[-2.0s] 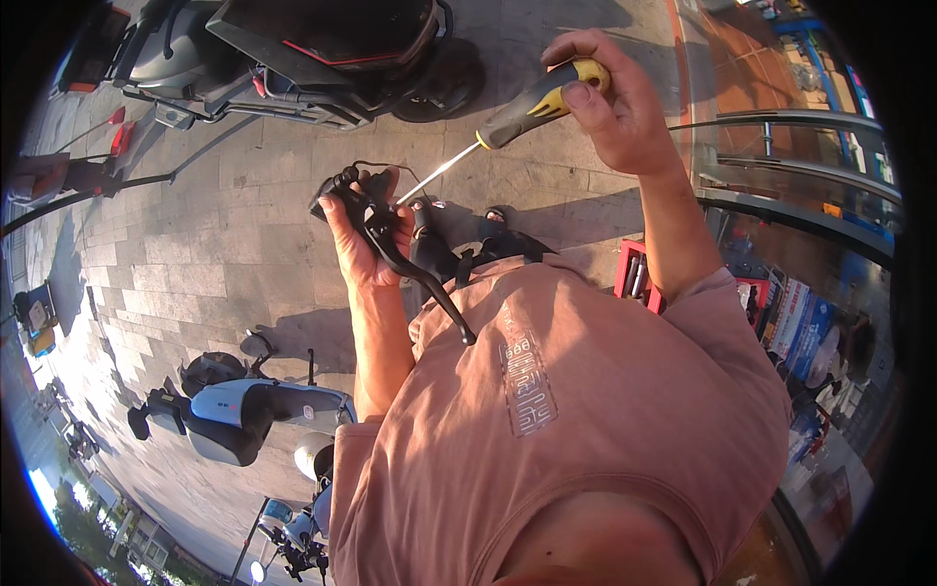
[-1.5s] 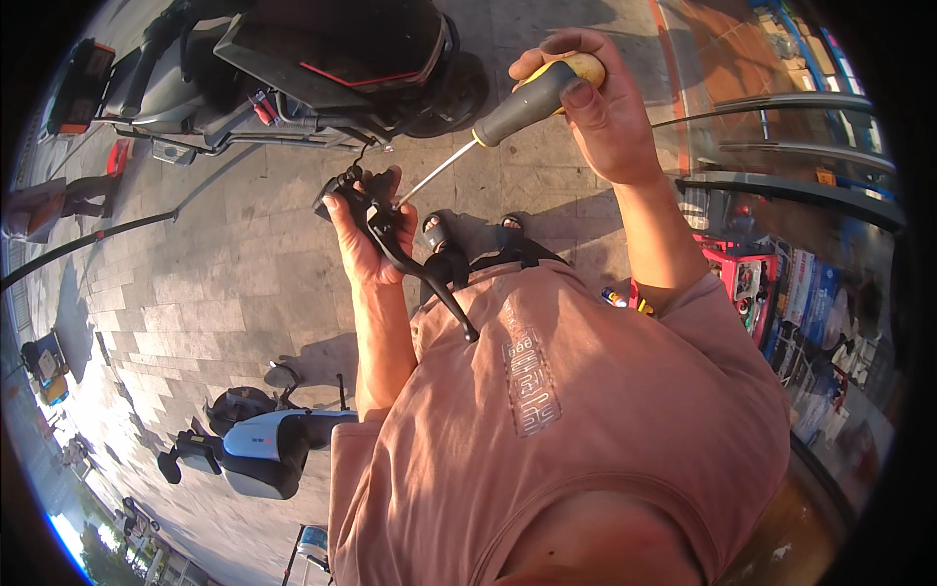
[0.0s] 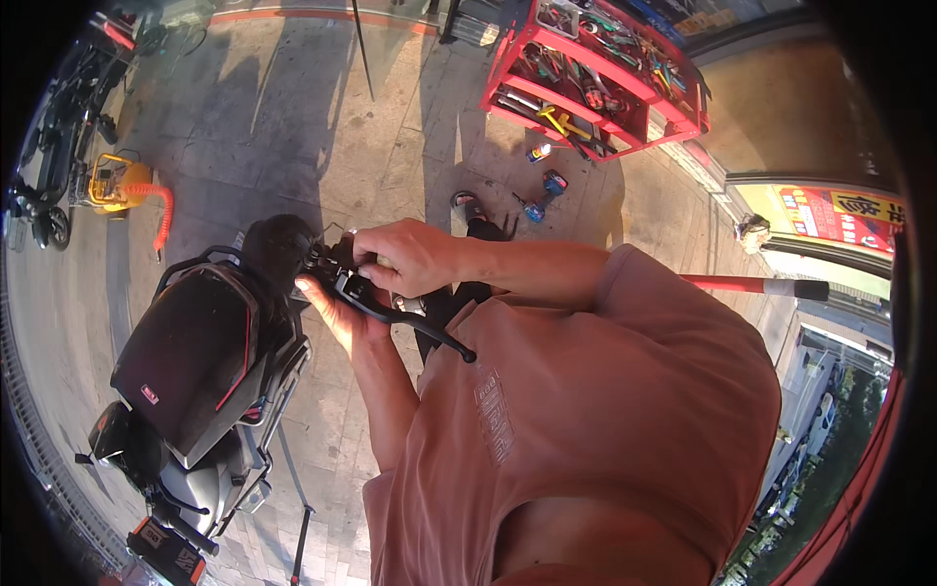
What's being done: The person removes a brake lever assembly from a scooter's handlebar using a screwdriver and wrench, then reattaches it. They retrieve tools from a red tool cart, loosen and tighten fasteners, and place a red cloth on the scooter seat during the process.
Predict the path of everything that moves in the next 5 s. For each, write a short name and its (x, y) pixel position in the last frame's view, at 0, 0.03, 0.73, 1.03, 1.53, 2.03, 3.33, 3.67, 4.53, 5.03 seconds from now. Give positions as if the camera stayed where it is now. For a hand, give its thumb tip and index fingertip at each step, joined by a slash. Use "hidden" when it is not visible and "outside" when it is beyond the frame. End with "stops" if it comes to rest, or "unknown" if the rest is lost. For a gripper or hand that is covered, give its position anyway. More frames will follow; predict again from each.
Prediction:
black brake lever assembly: (348, 286) (355, 265) (497, 56) (508, 46) (523, 34) (512, 46) (481, 64) (487, 65) (420, 103) (379, 139)
yellow and black screwdriver: (403, 300) (413, 281) (504, 132) (532, 89) (567, 40) (648, 49) (623, 72) (606, 54) stops
small black switch with wire: (321, 249) (330, 229) (497, 25) (511, 17) (524, 8) (621, 30) (573, 57) (594, 38) hidden hidden
left hand: (296, 286)/(322, 246) (301, 267)/(331, 229) (467, 30)/(488, 37) (486, 16)/(502, 28) (501, 8)/(523, 25) (488, 21)/(511, 33) (452, 39)/(477, 46) (455, 43)/(475, 45) (374, 112)/(396, 87) (337, 152)/(369, 136)
right hand: (367, 270)/(367, 258) (373, 254)/(375, 242) (521, 56)/(518, 58) (537, 43)/(536, 46) (545, 40)/(541, 39) (628, 34)/(623, 39) (581, 68)/(580, 67) (601, 56)/(598, 52) (539, 40)/(534, 37) (392, 92)/(410, 118)

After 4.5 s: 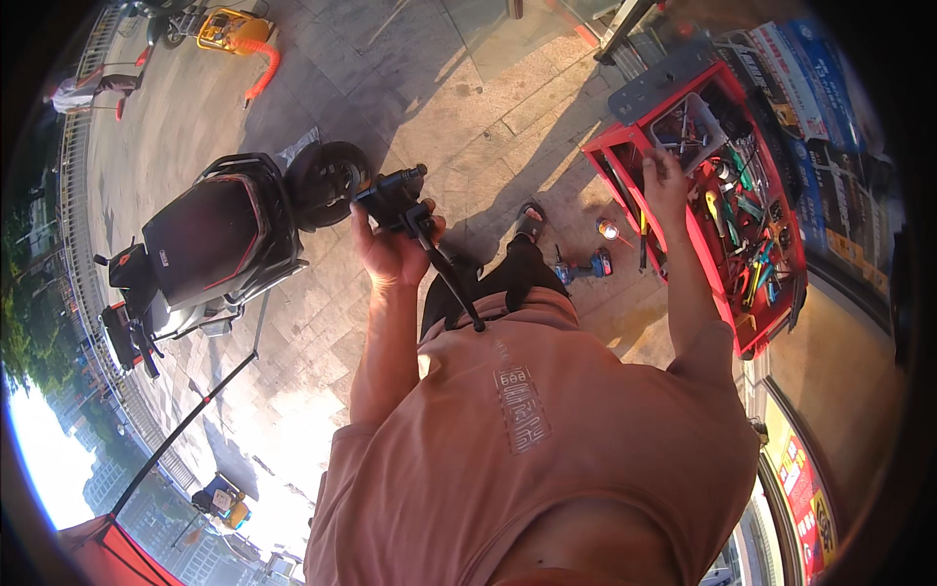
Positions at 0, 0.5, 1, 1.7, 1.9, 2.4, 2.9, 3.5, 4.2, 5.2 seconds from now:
black brake lever assembly: (400, 207) (350, 223) (348, 221) (366, 225) (384, 214) (485, 188) (578, 151) (630, 136) (634, 141) (656, 137)
left hand: (347, 205)/(392, 174) (311, 220)/(357, 203) (304, 220)/(348, 199) (341, 235)/(353, 193) (342, 203)/(379, 174) (477, 145)/(518, 166) (576, 122)/(593, 133) (626, 108)/(636, 122) (631, 108)/(640, 131) (650, 95)/(667, 131)
right hand: (645, 159)/(645, 151) (369, 193)/(390, 212) (370, 181)/(382, 209) (396, 185)/(409, 215) (406, 181)/(414, 198) (564, 205)/(561, 207) (748, 172)/(750, 166) (736, 162)/(737, 160) (735, 163)/(735, 163) (748, 170)/(749, 163)

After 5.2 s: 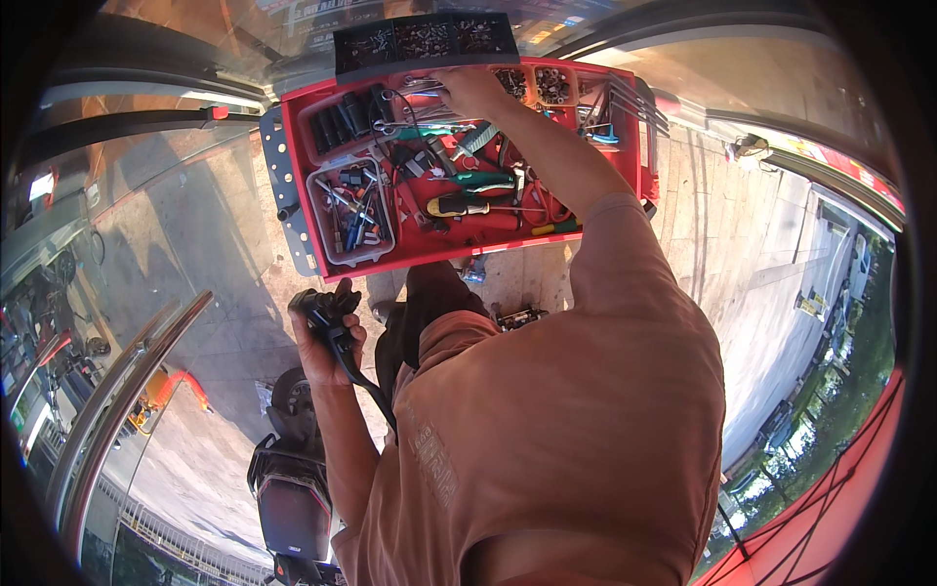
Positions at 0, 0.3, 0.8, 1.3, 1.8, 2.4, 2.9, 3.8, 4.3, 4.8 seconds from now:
black brake lever assembly: (328, 319) (329, 316) (332, 320) (335, 311) (321, 335) (297, 405) (322, 407) (283, 435) (281, 439) (287, 461)
silver combination wrench: hidden hidden hidden (435, 84) (342, 320) (329, 377) (319, 425) (261, 411) (258, 418) (260, 451)
left hand: (285, 312)/(327, 288) (289, 309)/(328, 286) (294, 314)/(331, 291) (291, 308)/(332, 281) (277, 332)/(308, 296) (273, 409)/(293, 368) (309, 400)/(322, 383) (269, 438)/(267, 419) (270, 440)/(262, 426) (274, 467)/(271, 448)
right hand: (442, 91)/(436, 79) (439, 93)/(436, 83) (475, 139)/(475, 136) (464, 94)/(462, 85) (365, 326)/(361, 330) (347, 386)/(348, 375) (331, 401)/(333, 395) (272, 429)/(287, 419) (264, 435)/(288, 420) (267, 465)/(280, 448)

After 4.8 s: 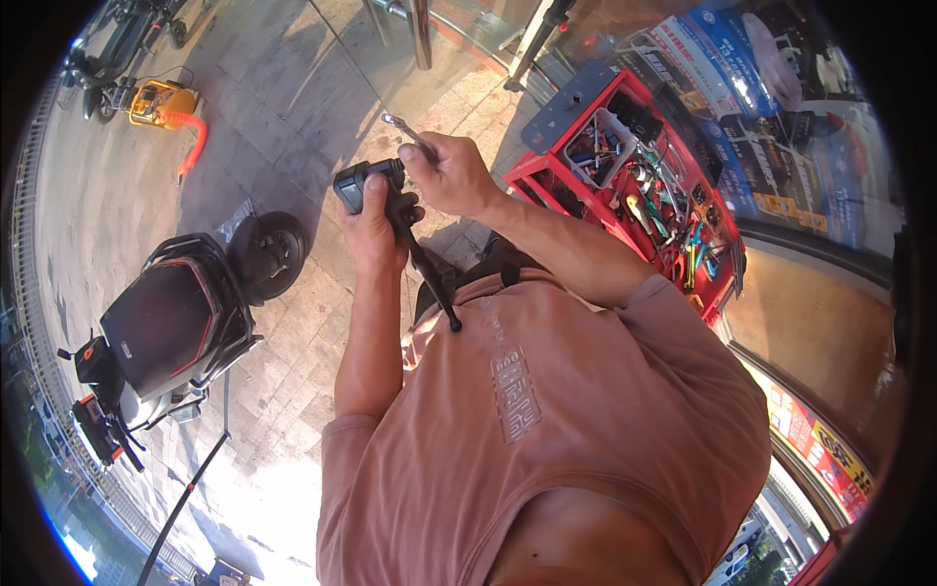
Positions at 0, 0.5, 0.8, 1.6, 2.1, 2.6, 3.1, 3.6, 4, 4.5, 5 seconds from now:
black brake lever assembly: (382, 195) (343, 234) (343, 236) (354, 225) (293, 197) (297, 223) (302, 238) (290, 268) (314, 285) (309, 225) (339, 206)
silver combination wrench: (416, 141) (378, 202) (364, 225) (364, 175) (365, 148) (337, 179) (334, 203) (313, 234) (327, 248) (339, 180) (388, 131)
left hand: (374, 177)/(378, 170) (306, 219)/(343, 201) (308, 223)/(357, 196) (365, 205)/(350, 211) (289, 176)/(279, 188) (302, 208)/(283, 214) (310, 229)/(279, 226) (261, 258)/(283, 242) (317, 281)/(321, 272) (316, 207)/(300, 215) (338, 194)/(329, 190)
right hand: (401, 157)/(423, 169) (388, 214)/(389, 241) (374, 228)/(373, 259) (382, 182)/(384, 172) (383, 147)/(395, 143) (352, 171)/(364, 180) (346, 196)/(355, 200) (328, 241)/(305, 231) (320, 213)/(323, 213) (355, 162)/(361, 161) (387, 152)/(402, 174)

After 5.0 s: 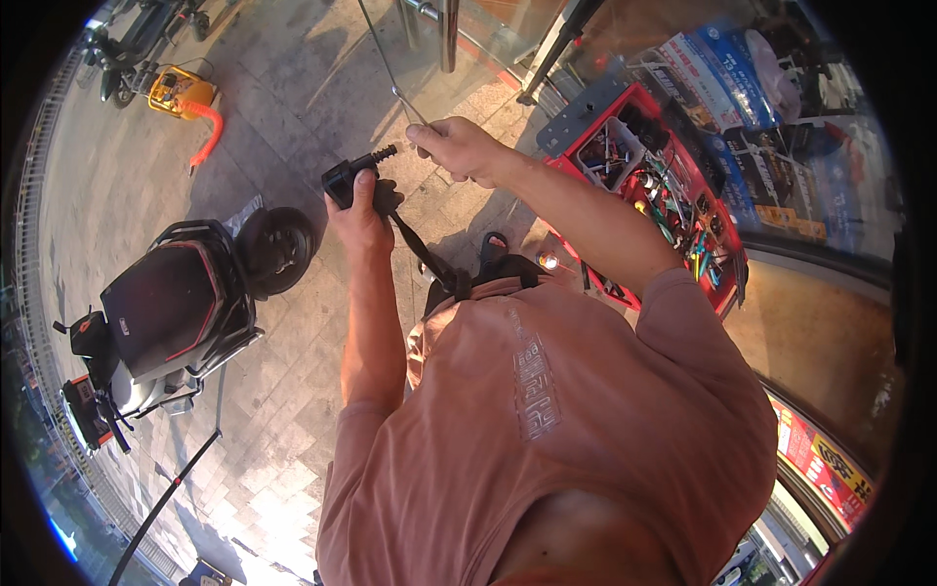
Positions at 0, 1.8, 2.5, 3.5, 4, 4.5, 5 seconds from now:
black brake lever assembly: (365, 185) (452, 186) (416, 238) (292, 254) (294, 291) (299, 308) (271, 238)
silver combination wrench: (417, 117) (493, 179) (467, 190) (320, 220) (318, 251) (338, 260) (280, 202)
left hand: (365, 171)/(355, 169) (437, 169)/(455, 164) (436, 233)/(415, 223) (286, 242)/(280, 241) (268, 275)/(296, 262) (308, 300)/(305, 291) (272, 219)/(248, 246)
right hand: (416, 137)/(427, 160) (502, 185)/(498, 209) (479, 195)/(482, 172) (350, 246)/(332, 216) (344, 251)/(304, 245) (349, 221)/(338, 234) (303, 201)/(302, 195)

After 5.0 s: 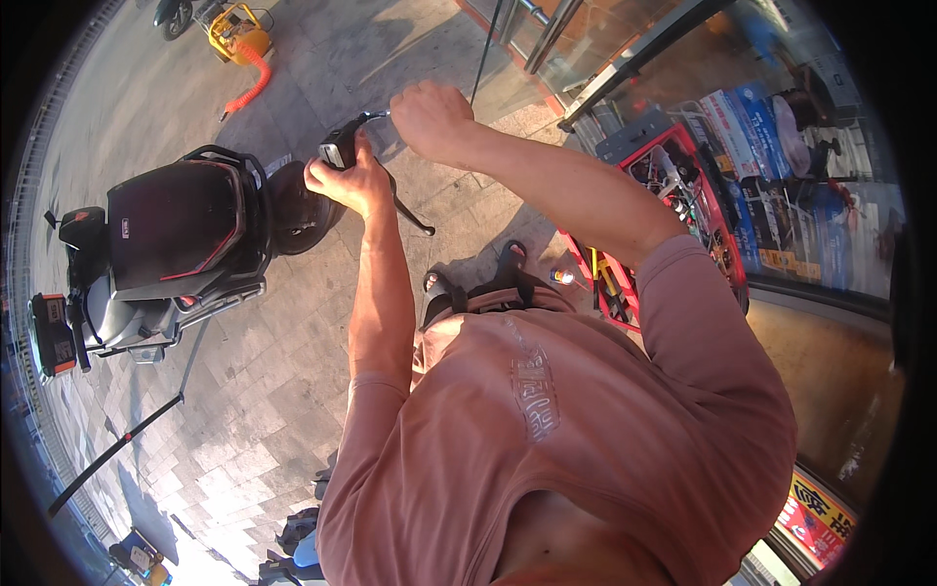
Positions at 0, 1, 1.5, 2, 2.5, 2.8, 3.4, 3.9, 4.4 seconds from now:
black brake lever assembly: (351, 154) (367, 206) (408, 207) (395, 192) (389, 201) (385, 208) (396, 207) (385, 219) (385, 218)
silver combination wrench: (387, 114) (413, 149) (451, 162) (428, 123) (424, 132) (423, 142) (432, 139) (420, 193) (421, 184)
left hand: (361, 135)/(323, 155) (348, 174)/(380, 171) (425, 196)/(412, 198) (405, 182)/(386, 177) (401, 197)/(372, 180) (398, 202)/(374, 185) (415, 203)/(378, 184) (350, 214)/(384, 191) (356, 213)/(384, 191)
right hand: (412, 120)/(411, 116) (430, 135)/(403, 131) (444, 124)/(442, 123) (422, 142)/(436, 170) (415, 155)/(431, 186) (414, 163)/(433, 188) (427, 161)/(434, 195) (439, 196)/(443, 213) (446, 206)/(433, 192)

